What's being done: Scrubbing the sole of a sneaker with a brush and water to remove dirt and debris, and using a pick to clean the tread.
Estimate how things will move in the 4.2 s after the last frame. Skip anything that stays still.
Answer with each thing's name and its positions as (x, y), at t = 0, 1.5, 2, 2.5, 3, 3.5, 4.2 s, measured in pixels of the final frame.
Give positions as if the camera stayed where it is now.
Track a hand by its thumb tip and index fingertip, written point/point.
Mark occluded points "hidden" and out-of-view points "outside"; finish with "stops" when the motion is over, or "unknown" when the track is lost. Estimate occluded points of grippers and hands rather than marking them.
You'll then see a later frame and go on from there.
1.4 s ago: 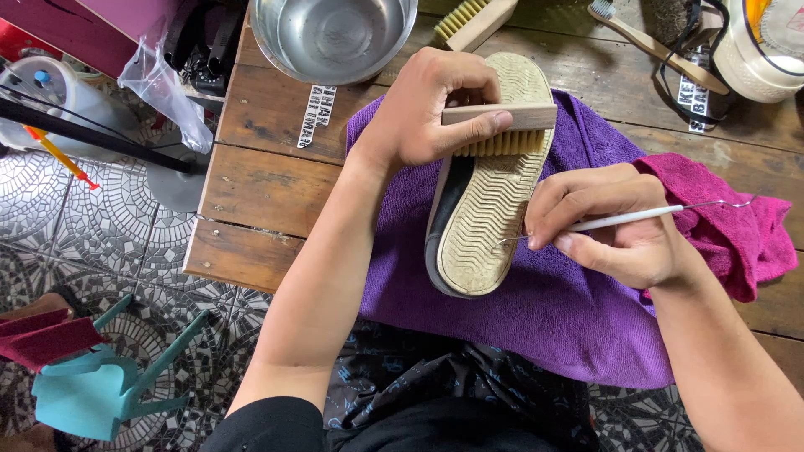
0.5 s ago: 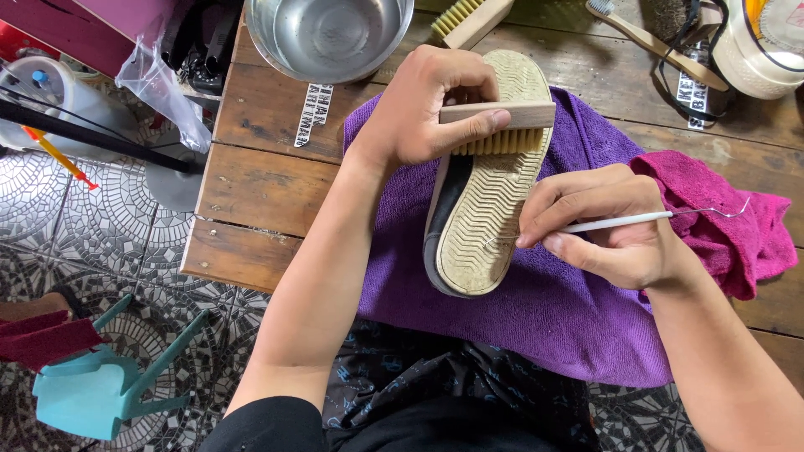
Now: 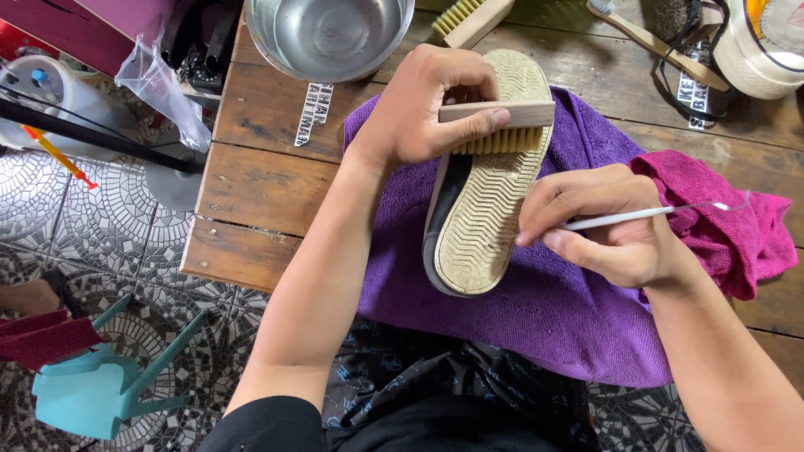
metal cleaning pick: (616, 218) (614, 228) (613, 232) (613, 228) (604, 216) (600, 214) (604, 220)
right hand: (540, 235)/(523, 245) (534, 243)/(516, 251) (536, 243)/(515, 249) (536, 245)/(518, 253) (525, 216)/(511, 215) (521, 208)/(506, 210) (525, 214)/(511, 218)

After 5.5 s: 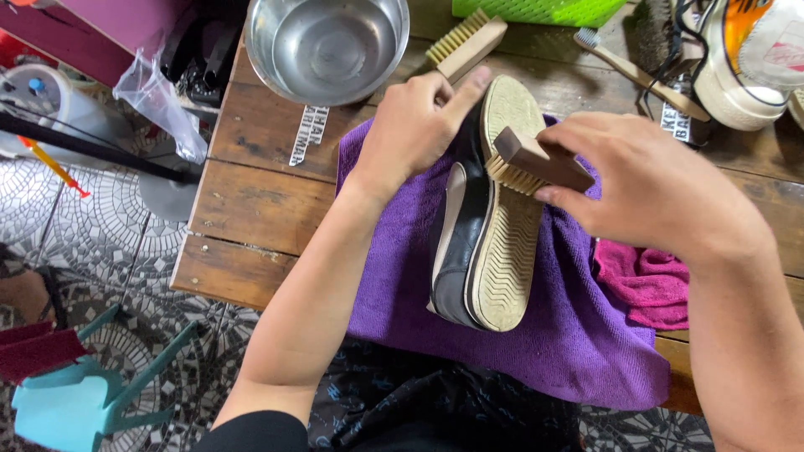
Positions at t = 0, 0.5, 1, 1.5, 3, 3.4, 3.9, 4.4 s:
black and white sneaker: (487, 210) (488, 207) (480, 184) (481, 183) (483, 187) stops
wooden scrub brush: (538, 163) (534, 169) (507, 220) (506, 227) (535, 108) (532, 272) (528, 98) (505, 293)
left hand: (488, 74)/(460, 123) (498, 91)/(466, 123) (480, 78)/(470, 93) (485, 75)/(457, 115) (469, 68)/(461, 112) (473, 71)/(452, 119) (471, 75)/(462, 109) (469, 75)/(455, 115)
right hand: (547, 202)/(542, 143) (540, 222)/(543, 140) (494, 251)/(499, 210) (521, 280)/(525, 224) (519, 124)/(555, 138) (521, 283)/(530, 267) (515, 103)/(539, 135) (486, 317)/(513, 273)

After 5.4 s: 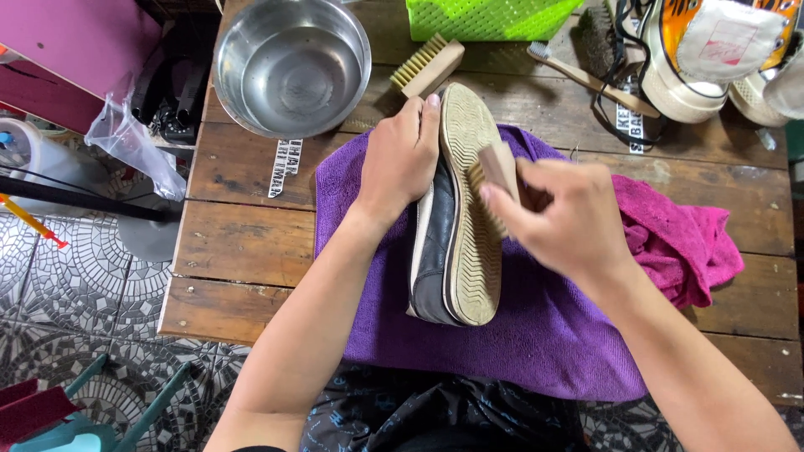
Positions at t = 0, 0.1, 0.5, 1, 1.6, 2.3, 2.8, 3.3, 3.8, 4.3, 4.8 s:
black and white sneaker: (457, 208) (456, 207) (454, 209) (456, 211) (451, 215) (459, 214) (453, 219) (450, 234) (446, 233) (455, 225) (459, 233)
wooden scrub brush: (498, 186) (496, 158) (490, 215) (497, 131) (482, 179) (548, 203) (351, 28) (302, 67) (300, 60) (321, 19) (303, 56)
left hand: (433, 100)/(428, 134) (437, 99)/(432, 129) (433, 99)/(430, 134) (435, 103)/(434, 130) (437, 102)/(433, 133) (442, 97)/(445, 121) (438, 104)/(436, 123) (423, 110)/(442, 112) (426, 107)/(425, 136) (439, 108)/(444, 107) (423, 87)/(456, 73)
right hand: (488, 192)/(502, 196) (483, 167)/(500, 167) (479, 213)/(494, 160) (486, 122)/(494, 95) (473, 175)/(474, 130) (551, 196)/(529, 159) (351, 45)/(361, 23) (310, 84)/(301, 50) (310, 81)/(300, 33) (320, 42)/(335, 19) (309, 71)/(308, 33)

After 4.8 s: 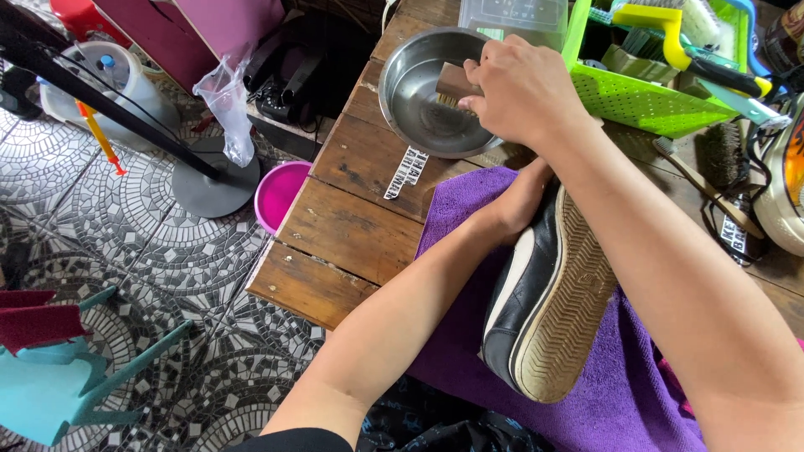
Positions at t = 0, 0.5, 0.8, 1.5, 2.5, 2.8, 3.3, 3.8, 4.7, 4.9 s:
black and white sneaker: (553, 286) (555, 282) (559, 274) (559, 281) (552, 292) (551, 290) (547, 281) (539, 261) (545, 279) (541, 277)
wooden scrub brush: (459, 87) (468, 80) (497, 77) (503, 71) (511, 76) (510, 86) (610, 47) (631, 324) (630, 243) (614, 246)
left hand: (566, 146)/(595, 142) (574, 161)/(599, 159) (570, 141)/(595, 139) (580, 156)/(607, 161) (572, 155)/(588, 173) (573, 147)/(587, 166) (569, 142)/(579, 146) (574, 127)/(573, 165) (608, 154)/(591, 205) (600, 152)/(587, 199)
right hand: (461, 101)/(470, 69) (467, 100)/(477, 63) (494, 96)/(515, 68) (496, 99)/(526, 75) (498, 94)/(539, 76) (498, 109)/(531, 86) (632, 38)/(616, 52) (627, 339)/(651, 287) (609, 289)/(675, 210) (595, 276)/(643, 212)

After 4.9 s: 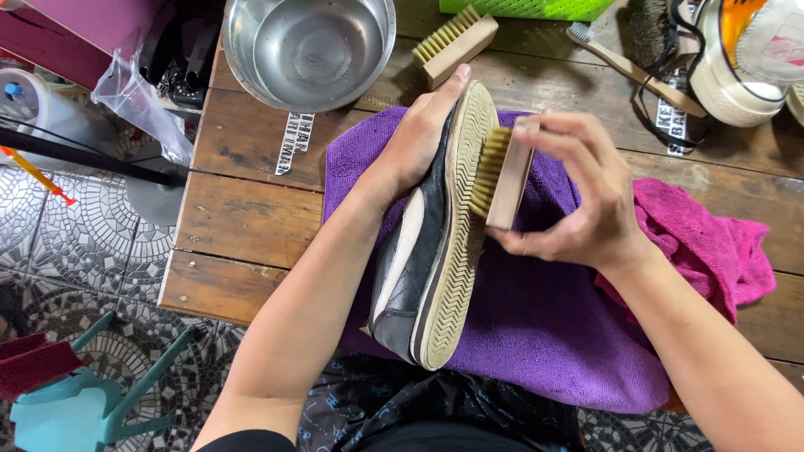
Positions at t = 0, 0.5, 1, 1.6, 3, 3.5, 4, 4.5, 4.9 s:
black and white sneaker: (440, 229) (428, 223) (432, 226) (432, 225) (430, 212) (430, 206) (428, 205) (427, 210) (426, 212)
wooden scrub brush: (501, 178) (501, 166) (461, 283) (480, 191) (446, 288) (490, 207) (452, 312) (459, 271) (478, 227)
left hand: (468, 69)/(475, 128) (460, 66)/(488, 88) (451, 71)/(506, 113) (457, 69)/(489, 92) (431, 60)/(495, 99) (418, 54)/(484, 90) (421, 55)/(474, 80) (420, 54)/(488, 96) (419, 58)/(483, 93)
right hand: (491, 215)/(521, 131) (486, 219)/(523, 117) (464, 359)/(453, 249) (468, 241)/(500, 138) (459, 347)/(448, 250) (473, 266)/(507, 178) (473, 373)/(448, 284) (469, 328)/(462, 234) (475, 292)/(496, 191)

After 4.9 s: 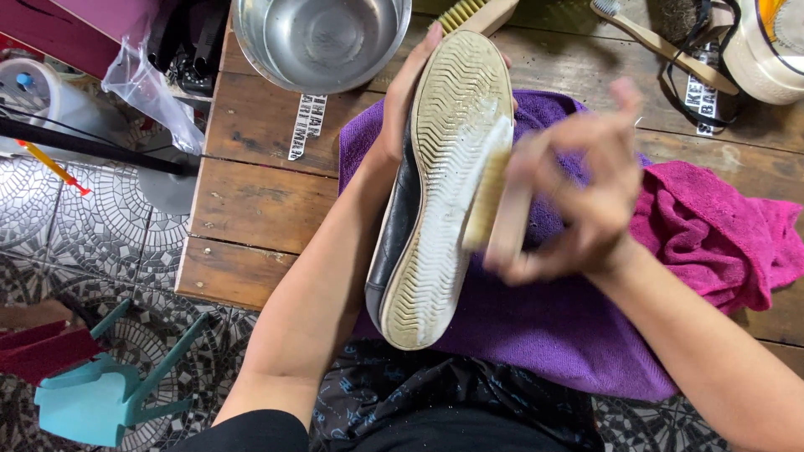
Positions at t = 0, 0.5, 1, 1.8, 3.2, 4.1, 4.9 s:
wooden scrub brush: (499, 205) (483, 257) (468, 282) (489, 208) (473, 238) (468, 256) (461, 274)
left hand: (438, 24)/(506, 62) (431, 14)/(504, 62) (443, 15)/(513, 67) (457, 35)/(491, 56) (448, 27)/(470, 36) (439, 23)/(478, 60) (449, 24)/(456, 82)
right hand: (495, 272)/(517, 167) (512, 216)/(504, 214) (473, 344)/(469, 252) (483, 271)/(503, 162) (471, 294)/(485, 184) (468, 321)/(482, 217) (476, 335)/(468, 239)

